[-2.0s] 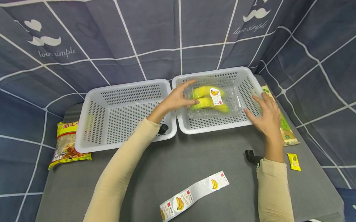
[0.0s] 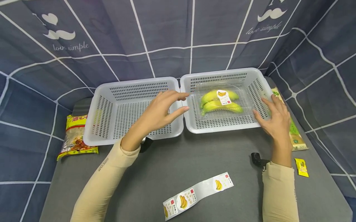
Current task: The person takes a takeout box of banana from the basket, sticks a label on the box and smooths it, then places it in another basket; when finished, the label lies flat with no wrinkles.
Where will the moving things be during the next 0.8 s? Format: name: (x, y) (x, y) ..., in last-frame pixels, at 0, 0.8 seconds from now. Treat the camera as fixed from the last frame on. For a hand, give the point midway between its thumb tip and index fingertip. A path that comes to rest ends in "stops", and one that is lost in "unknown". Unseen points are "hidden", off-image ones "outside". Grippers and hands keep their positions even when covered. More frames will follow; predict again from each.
left hand: (188, 103) (130, 145)

